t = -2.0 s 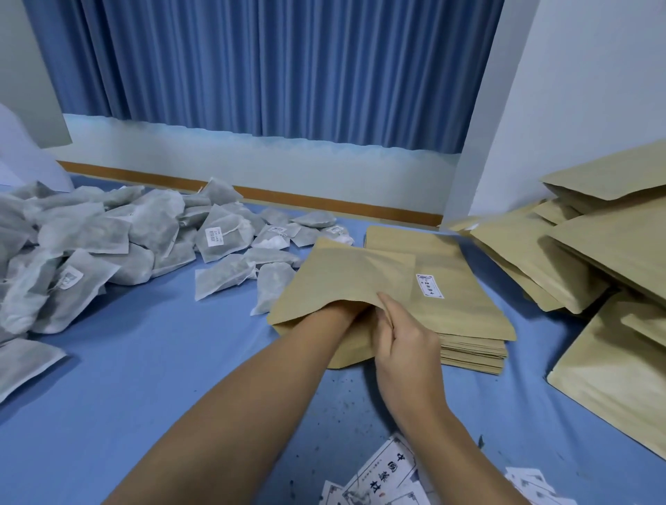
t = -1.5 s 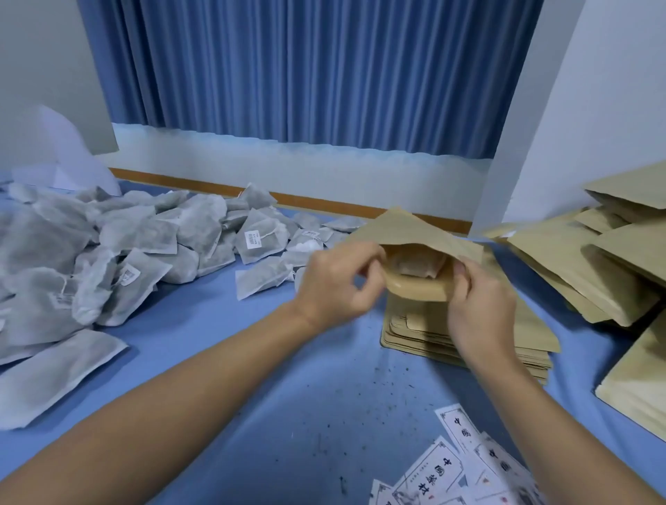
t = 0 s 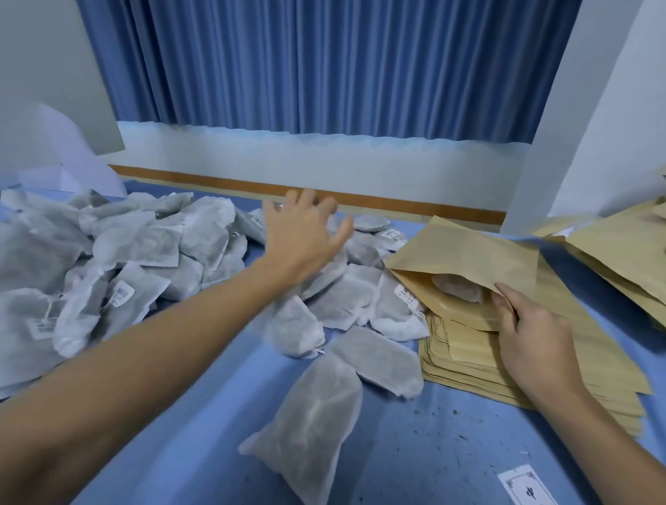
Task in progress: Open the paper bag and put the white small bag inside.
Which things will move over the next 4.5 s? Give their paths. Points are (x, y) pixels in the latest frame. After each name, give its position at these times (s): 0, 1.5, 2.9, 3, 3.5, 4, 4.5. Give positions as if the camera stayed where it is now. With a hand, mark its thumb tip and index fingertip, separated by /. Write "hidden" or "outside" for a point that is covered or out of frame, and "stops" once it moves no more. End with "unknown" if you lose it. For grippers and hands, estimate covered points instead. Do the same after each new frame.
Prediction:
brown paper bag: (466, 269) (490, 299) (467, 315) (468, 317) (493, 313) (481, 304) (468, 302)
small white sachet: (458, 287) (474, 318) hidden hidden hidden hidden hidden
small white sachet: (380, 360) (413, 337) hidden hidden hidden hidden hidden
small white sachet: hidden hidden (374, 372) (374, 372) (434, 384) (504, 386) hidden
bunch of white sachets: (312, 276) (284, 287) stops
left hand: (349, 218)/(332, 219) (437, 360)/(411, 315) (496, 366)/(491, 341) (512, 416)/(526, 396) (404, 407)/(437, 355) (458, 385)/(479, 367) (479, 345)/(477, 327)
right hand: (499, 300)/(497, 283) (535, 331)/(516, 347) (568, 368)/(550, 333) (561, 365)/(541, 335) (566, 362)/(553, 350) (561, 364)/(543, 341) (541, 371)/(521, 334)

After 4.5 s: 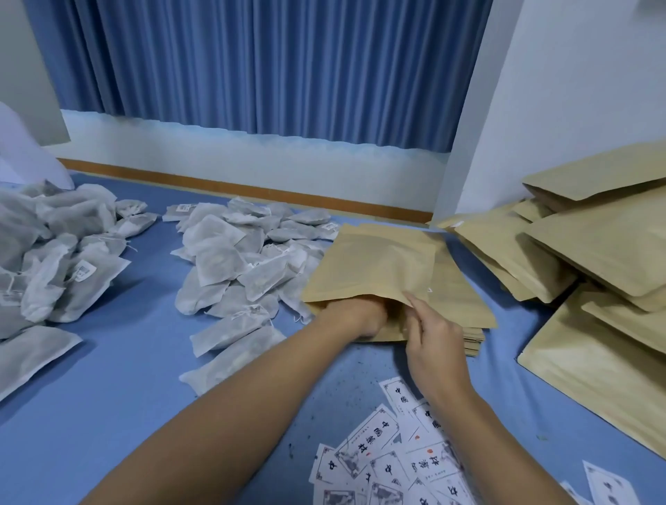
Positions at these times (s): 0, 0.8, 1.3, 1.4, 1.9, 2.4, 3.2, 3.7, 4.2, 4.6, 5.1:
brown paper bag: (373, 271) (384, 272) (385, 272) (387, 271) (390, 260) (387, 264) (378, 274) (372, 264) (361, 280) (373, 295) (382, 299)
small white sachet: (295, 292) (295, 292) (317, 303) (311, 289) (386, 307) (391, 312) hidden hidden hidden hidden hidden
left hand: (380, 303)/(383, 292) (346, 291)/(343, 301) (327, 309)/(319, 285) (328, 296)/(309, 266) (377, 315)/(386, 286) (362, 333)/(377, 318) (401, 296)/(396, 296) (408, 291)/(410, 306) (311, 259)/(346, 283) (323, 312)/(334, 319) (314, 294)/(328, 304)
right hand: (414, 314)/(403, 290) (424, 308)/(419, 291) (430, 310)/(425, 291) (431, 308)/(425, 290) (438, 313)/(427, 291) (428, 310)/(421, 290) (419, 315)/(404, 289) (428, 306)/(416, 272) (428, 314)/(392, 275) (454, 323)/(441, 311) (446, 330)/(450, 331)

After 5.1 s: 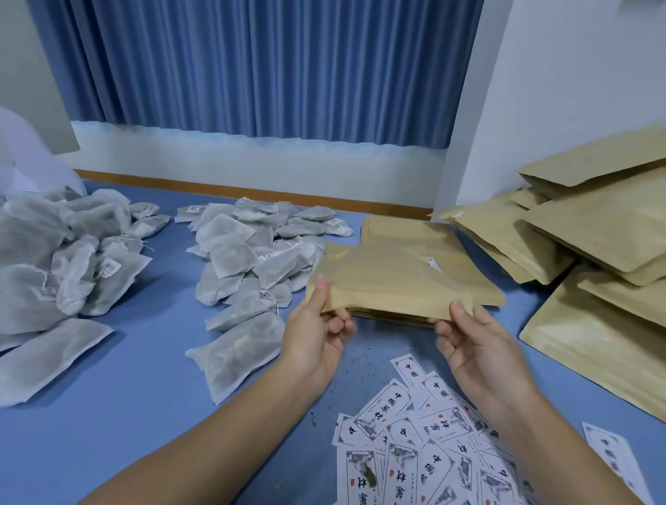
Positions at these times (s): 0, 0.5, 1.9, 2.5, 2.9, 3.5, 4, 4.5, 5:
brown paper bag: (390, 281) (357, 293) (364, 295) (377, 287) (380, 294) (395, 296) (399, 299) (392, 299) (379, 297)
left hand: (327, 279)/(340, 288) (384, 322)/(387, 335) (400, 329)/(400, 337) (412, 320)/(405, 325) (415, 328)/(411, 336) (398, 327)/(391, 322) (401, 330)/(398, 329) (406, 329)/(402, 335) (404, 329)/(397, 350)
right hand: (450, 307)/(454, 308) (414, 327)/(400, 326) (411, 333)/(408, 342) (428, 323)/(422, 328) (420, 330)/(418, 342) (417, 329)/(419, 344) (409, 330)/(415, 347) (414, 328)/(413, 333) (412, 327)/(414, 341)

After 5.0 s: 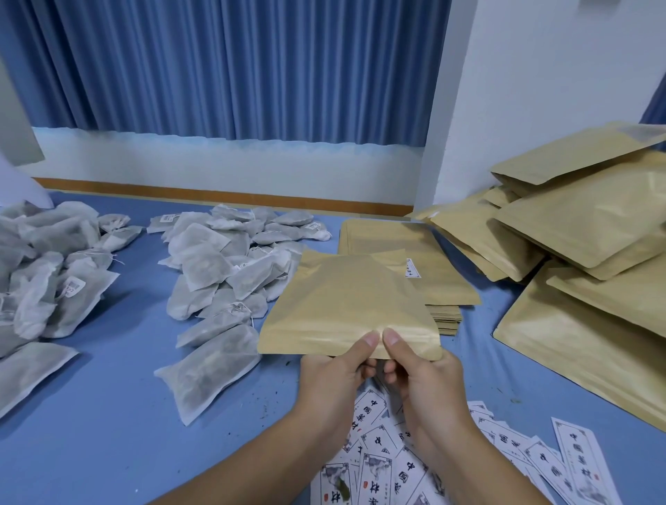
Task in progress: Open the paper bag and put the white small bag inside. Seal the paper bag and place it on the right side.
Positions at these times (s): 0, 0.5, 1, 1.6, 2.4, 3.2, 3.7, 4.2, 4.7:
brown paper bag: (351, 305) (380, 306) (403, 309) (412, 310) (394, 307) (615, 232) outside outside outside
brown paper bag: (411, 255) (411, 255) (411, 255) (411, 255) (411, 255) (411, 255) (411, 255) (411, 255) (440, 263)
left hand: (377, 337)/(369, 358) (365, 329)/(359, 327) (375, 340)/(371, 341) (358, 323)/(374, 359) (343, 322)/(347, 313) (503, 237)/(504, 230) (568, 178)/(559, 169) (437, 282)/(426, 277) (390, 316)/(367, 307)
right hand: (385, 334)/(386, 348) (389, 334)/(392, 341) (383, 337)/(392, 352) (381, 334)/(384, 350) (426, 326)/(424, 307) (577, 271)/(567, 276) (595, 213)/(611, 201) (441, 290)/(421, 281) (400, 310)/(406, 313)

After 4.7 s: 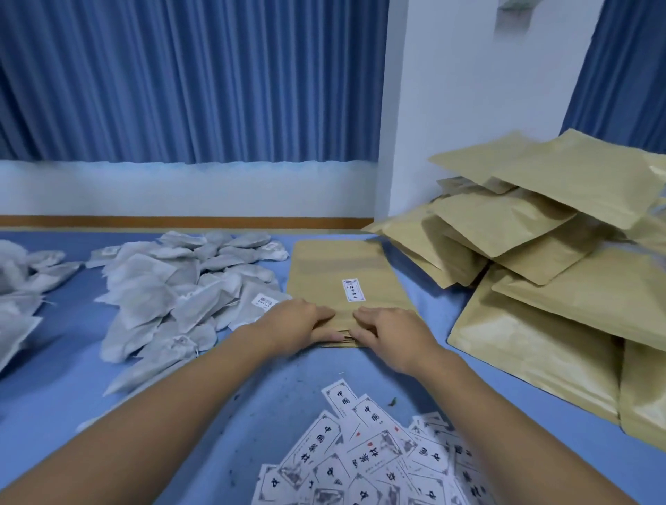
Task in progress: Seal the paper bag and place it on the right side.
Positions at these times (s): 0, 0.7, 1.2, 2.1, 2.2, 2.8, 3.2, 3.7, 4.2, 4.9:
brown paper bag: (343, 283) (342, 285) (340, 297) (341, 307) (341, 308) (338, 308) (335, 309) (340, 303) (323, 295) (296, 283)
left hand: (344, 333)/(323, 326) (321, 318)/(315, 330) (327, 327)/(316, 351) (329, 356)/(327, 345) (329, 358)/(329, 346) (312, 363)/(322, 389) (321, 370)/(323, 396) (333, 368)/(343, 372) (334, 402)/(334, 379) (316, 304)/(314, 289)
right hand: (353, 326)/(362, 328) (356, 323)/(359, 335) (335, 347)/(335, 353) (332, 369)/(323, 365) (334, 369)/(324, 367) (328, 361)/(337, 367) (342, 359)/(335, 353) (362, 359)/(345, 355) (370, 313)/(349, 301) (347, 323)/(327, 281)

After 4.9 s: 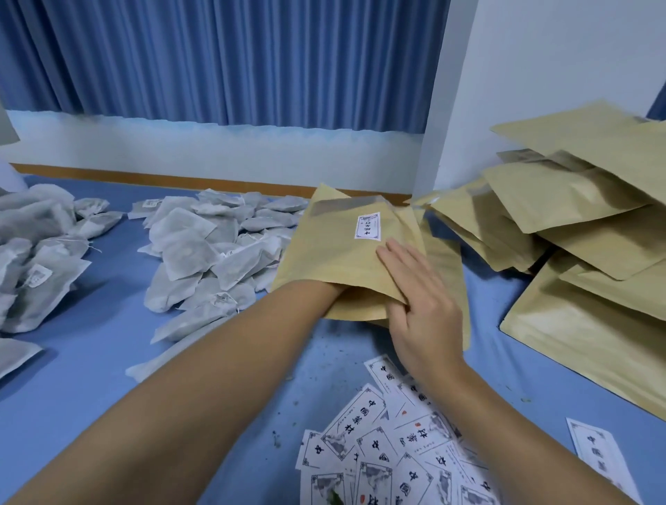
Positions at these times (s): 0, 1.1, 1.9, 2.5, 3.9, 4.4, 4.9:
brown paper bag: (343, 250) (361, 260) (357, 265) (360, 267) (378, 257) (362, 253) (381, 234)
small white sachet: hidden hidden hidden hidden (305, 232) (377, 293) hidden
left hand: (360, 274)/(357, 259) (397, 398)/(377, 362) (381, 394)/(366, 368) (346, 309)/(339, 309) (291, 262)/(283, 235) (364, 308)/(360, 298) (378, 272)/(381, 278)
right hand: (398, 297)/(380, 250) (403, 302)/(387, 269) (402, 305)/(384, 270) (398, 306)/(381, 278) (392, 276)/(385, 284) (399, 285)/(383, 279) (417, 273)/(398, 265)

